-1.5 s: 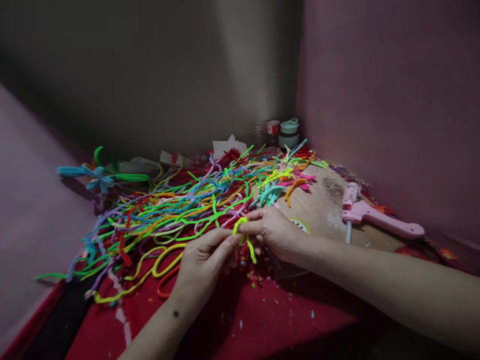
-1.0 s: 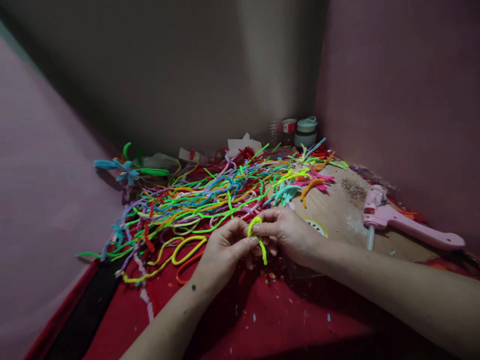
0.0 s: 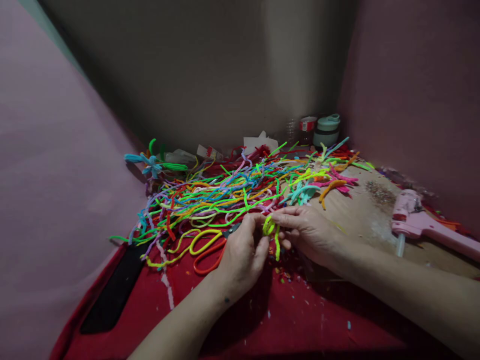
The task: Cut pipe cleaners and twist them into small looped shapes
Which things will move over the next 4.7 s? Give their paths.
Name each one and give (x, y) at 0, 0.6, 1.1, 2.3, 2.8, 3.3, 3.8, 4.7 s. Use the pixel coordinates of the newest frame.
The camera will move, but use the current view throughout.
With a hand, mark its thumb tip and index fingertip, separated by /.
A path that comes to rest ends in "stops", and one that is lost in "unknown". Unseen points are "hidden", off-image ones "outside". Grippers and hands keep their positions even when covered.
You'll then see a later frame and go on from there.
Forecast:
neon yellow looped pipe cleaner: (270, 228) (273, 227) (267, 210) (260, 215) (259, 219) (264, 218) (266, 219) (273, 227)
left hand: (265, 239)/(270, 225) (273, 239)/(271, 239) (262, 219)/(260, 229) (264, 229)/(264, 227) (263, 235)/(262, 228) (267, 230)/(263, 226) (269, 228)/(271, 226) (274, 236)/(270, 240)
right hand: (271, 218)/(269, 223) (269, 215)/(274, 223) (267, 231)/(272, 233) (270, 221)/(266, 224) (274, 227)/(268, 233) (274, 226)/(273, 237) (270, 226)/(271, 241) (268, 224)/(269, 229)

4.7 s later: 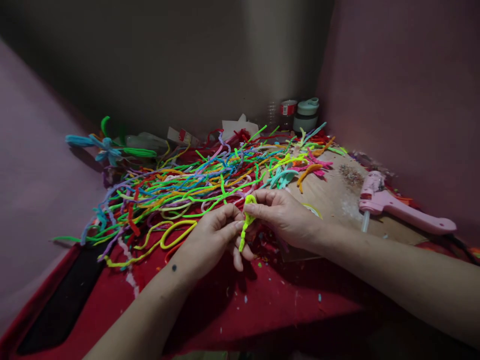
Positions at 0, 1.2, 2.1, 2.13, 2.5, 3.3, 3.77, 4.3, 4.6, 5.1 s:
left hand: (250, 222)/(246, 227) (247, 233)/(244, 236) (244, 211)/(240, 220) (245, 212)/(240, 221) (246, 217)/(238, 229) (243, 218)/(239, 224) (243, 218)/(238, 227) (244, 219)/(238, 223) stops
right hand: (243, 211)/(245, 215) (241, 226)/(237, 220) (243, 222)/(245, 234) (244, 222)/(245, 233) (247, 223)/(248, 233) (246, 222)/(238, 229) (236, 220)/(239, 225) (237, 219)/(243, 222) stops

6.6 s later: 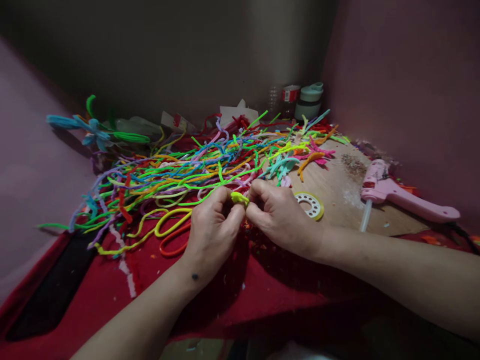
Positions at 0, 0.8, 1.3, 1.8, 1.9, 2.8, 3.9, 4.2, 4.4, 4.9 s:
neon yellow looped pipe cleaner: (240, 199) (238, 198) (242, 200) (239, 200) (238, 198) (241, 204) (241, 217) stops
left hand: (239, 207)/(241, 209) (244, 199)/(243, 208) (245, 210)/(245, 212) (244, 216)/(251, 217) (245, 213)/(246, 214) (241, 213)/(245, 210) (240, 209)/(232, 217) (243, 213)/(234, 220) (239, 212)/(232, 218) (241, 210)/(237, 212)
right hand: (254, 204)/(254, 208) (243, 212)/(243, 213) (242, 208)/(246, 207) (240, 212)/(242, 212) (237, 215)/(241, 209) (238, 215)/(243, 217) (244, 216)/(240, 221) (247, 218)/(245, 222) (240, 215)/(240, 215) (238, 214)/(241, 216)

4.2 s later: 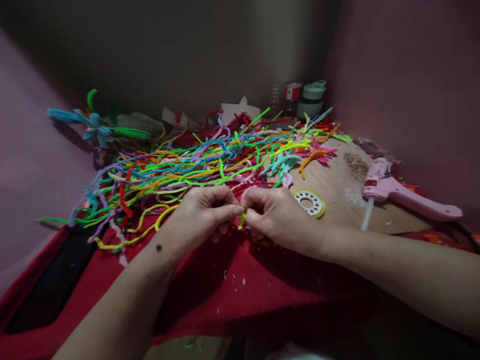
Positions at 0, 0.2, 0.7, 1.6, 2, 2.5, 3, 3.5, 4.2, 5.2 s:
neon yellow looped pipe cleaner: (243, 216) (242, 215) (243, 214) (242, 210) (244, 197) (243, 192) (243, 193) (245, 214) (251, 186) (252, 186)
left hand: (245, 209)/(236, 216) (241, 207)/(234, 214) (243, 206)/(239, 208) (243, 199)/(238, 213) (245, 196)/(240, 205) (249, 208)/(248, 214) (243, 197)/(249, 202) (245, 194)/(241, 213) (243, 197)/(237, 210) (251, 199)/(246, 202)
right hand: (249, 214)/(247, 218) (242, 210)/(242, 211) (240, 210)/(243, 211) (235, 216)/(246, 216) (237, 203)/(248, 207) (237, 196)/(246, 203) (234, 199)/(245, 207) (242, 212)/(251, 223) (245, 193)/(258, 201) (246, 194)/(253, 197)

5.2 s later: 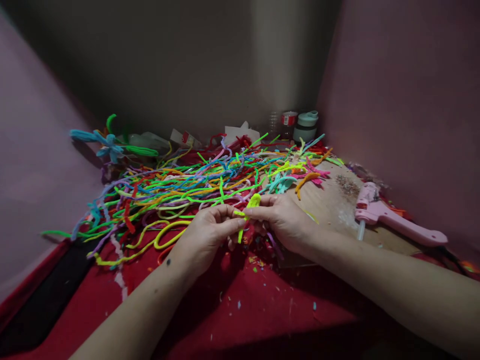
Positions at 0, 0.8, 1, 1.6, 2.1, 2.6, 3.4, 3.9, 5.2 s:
left hand: (249, 220)/(244, 222) (256, 219)/(250, 222) (252, 216)/(246, 215) (250, 214)/(244, 216) (248, 216)/(241, 221) (246, 215)/(242, 220) (249, 221)/(246, 232) (246, 216)/(253, 226) (246, 214)/(245, 229)
right hand: (244, 215)/(251, 217) (245, 208)/(258, 214) (245, 207)/(258, 214) (245, 206)/(251, 218) (246, 203)/(250, 213) (242, 213)/(246, 217) (247, 215)/(251, 225) (245, 211)/(253, 218) (253, 189)/(254, 213)

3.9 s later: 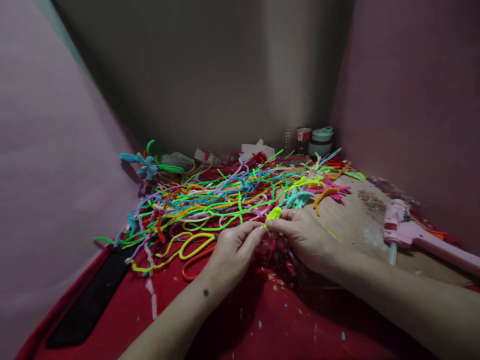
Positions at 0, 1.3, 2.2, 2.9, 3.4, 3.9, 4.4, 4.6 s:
neon yellow looped pipe cleaner: (273, 216) (271, 217) (305, 177) (306, 183) stops
pile of colorful pipe cleaners: (215, 199) (215, 199) (215, 199) (215, 199) (217, 193) (213, 196) (200, 199) (201, 197)
left hand: (266, 230)/(273, 241) (267, 229)/(266, 243) (299, 180)/(295, 181) (270, 171)/(266, 176) (212, 213)/(214, 210) (214, 229)/(218, 229) (217, 231)/(222, 231) (211, 221)/(214, 211)
right hand: (266, 225)/(274, 232) (273, 204)/(274, 228) (263, 229)/(276, 247) (262, 232)/(276, 251) (303, 171)/(309, 176) (264, 181)/(263, 191) (220, 196)/(209, 187) (218, 210)/(214, 210)

